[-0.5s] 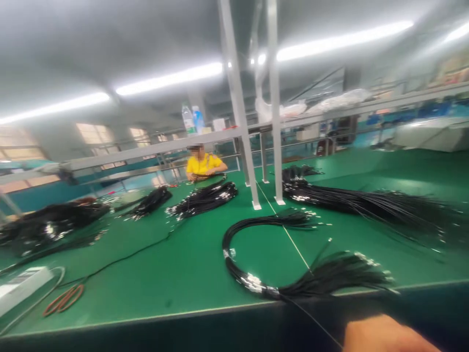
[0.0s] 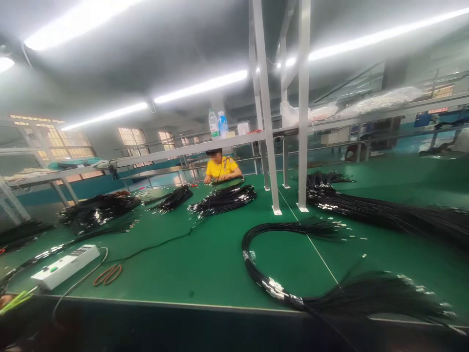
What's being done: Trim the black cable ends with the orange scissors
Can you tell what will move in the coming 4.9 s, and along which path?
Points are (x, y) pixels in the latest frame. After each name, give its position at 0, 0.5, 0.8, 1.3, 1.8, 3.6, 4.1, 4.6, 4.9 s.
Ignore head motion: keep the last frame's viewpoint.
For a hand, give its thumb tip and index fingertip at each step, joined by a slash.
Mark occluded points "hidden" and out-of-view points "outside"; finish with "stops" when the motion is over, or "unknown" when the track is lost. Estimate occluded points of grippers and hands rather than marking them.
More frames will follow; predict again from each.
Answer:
black cable: hidden (317, 309) (331, 312) (336, 316) (342, 321) (333, 320) (335, 322) (337, 327) (340, 331)

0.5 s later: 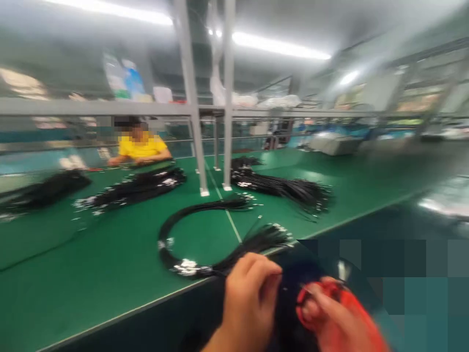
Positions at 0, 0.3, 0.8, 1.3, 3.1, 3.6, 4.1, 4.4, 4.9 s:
orange scissors: hidden (335, 310) (338, 314) (334, 315) hidden (311, 333) (315, 320) (318, 312) (328, 322)
black cable: (221, 275) (230, 273) (234, 274) (237, 276) (235, 276) (236, 277) (238, 279) stops
left hand: (281, 277)/(293, 283) (285, 292)/(301, 281) (287, 290)/(293, 290) (299, 299)/(293, 303) (289, 292)/(289, 295) (290, 295)/(292, 303) (292, 295)/(294, 303) (297, 303)/(297, 315) (296, 305)/(293, 309)

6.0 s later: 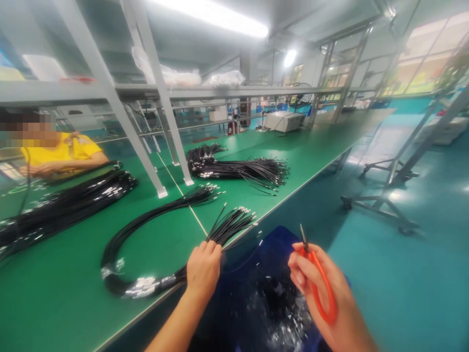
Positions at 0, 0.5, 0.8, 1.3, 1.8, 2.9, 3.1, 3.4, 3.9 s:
orange scissors: (314, 274) (302, 277) (298, 284) (291, 282) (287, 291) (292, 292) (293, 290) (291, 286) (290, 284)
black cable: (185, 275) (209, 278) (205, 277) (205, 276) (200, 275) (202, 275) (203, 276) (200, 274) (204, 274)
left hand: (217, 251)/(222, 256) (262, 268)/(269, 268) (267, 282)/(259, 284) (272, 291)/(258, 293) (261, 272)/(259, 284) (264, 280)/(259, 289) (267, 279)/(262, 280) (250, 269)/(253, 262) (259, 281)/(261, 279)
right hand: (293, 253)/(294, 247) (281, 262)/(287, 253) (275, 268)/(284, 254) (271, 269)/(276, 259) (265, 285)/(274, 270) (271, 281)/(275, 270) (273, 279)/(275, 266) (273, 273)/(274, 262) (271, 272)/(272, 260)

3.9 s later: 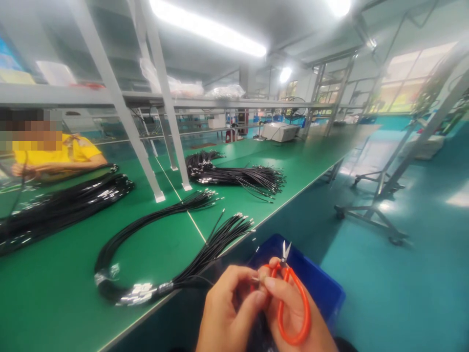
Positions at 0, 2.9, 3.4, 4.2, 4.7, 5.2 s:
orange scissors: (287, 288) (275, 304) (275, 307) (276, 286) (279, 305) (284, 304)
left hand: (258, 286)/(259, 284) (251, 277)/(254, 278) (253, 278)/(258, 281) (258, 280)/(264, 291) (250, 274)/(253, 281) (251, 278)/(252, 286)
right hand: (270, 276)/(270, 265) (251, 305)/(261, 304) (250, 311)/(261, 308) (265, 267)/(266, 263) (266, 296)/(265, 286) (275, 317)/(262, 310)

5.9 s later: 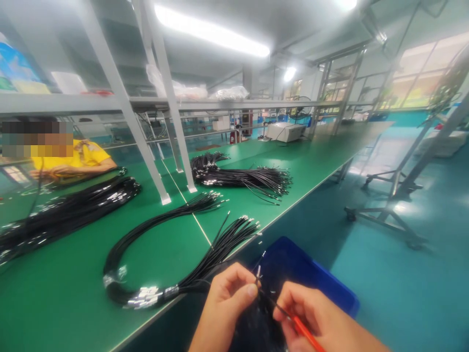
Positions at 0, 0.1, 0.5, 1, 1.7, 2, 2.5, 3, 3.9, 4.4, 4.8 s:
orange scissors: (297, 323) (310, 308) (328, 291) (333, 293) (317, 283) (320, 280) (332, 281) (353, 290) (318, 313) (302, 312) (304, 309)
black cable: hidden hidden hidden hidden (208, 264) (242, 272) (194, 303) (224, 304) (214, 311) (213, 306) (208, 306)
left hand: (259, 285)/(256, 290) (261, 286)/(260, 292) (259, 285)/(253, 278) outside (201, 259)/(200, 267) (224, 275)/(226, 280) (233, 320)/(234, 331) (292, 319)/(305, 323) (287, 313)/(276, 321) (282, 294)/(275, 302) (275, 283)/(274, 295)
right hand: (280, 350)/(280, 320) (294, 327)/(286, 305) (307, 283)/(302, 269) (305, 274)/(302, 268) (295, 265)/(296, 260) (297, 261)/(298, 258) (307, 261)/(307, 256) (325, 264)/(329, 261) (290, 290)/(299, 280) (278, 288)/(287, 288) (285, 293)/(283, 287)

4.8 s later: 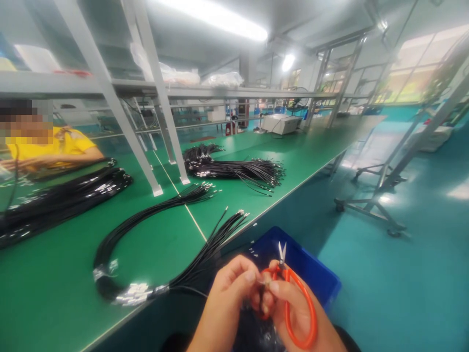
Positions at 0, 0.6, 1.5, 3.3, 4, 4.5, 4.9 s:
orange scissors: (287, 291) (287, 283) (289, 285) hidden (270, 297) (278, 279) (275, 286)
left hand: (261, 268)/(260, 280) (249, 269)/(258, 269) (258, 278)/(251, 287) (252, 269)/(253, 274) (253, 270)/(255, 278) (259, 277)/(259, 288) (256, 277)/(252, 289)
right hand: (271, 277)/(270, 272) (271, 269)/(268, 259) (265, 265)/(273, 260) unknown

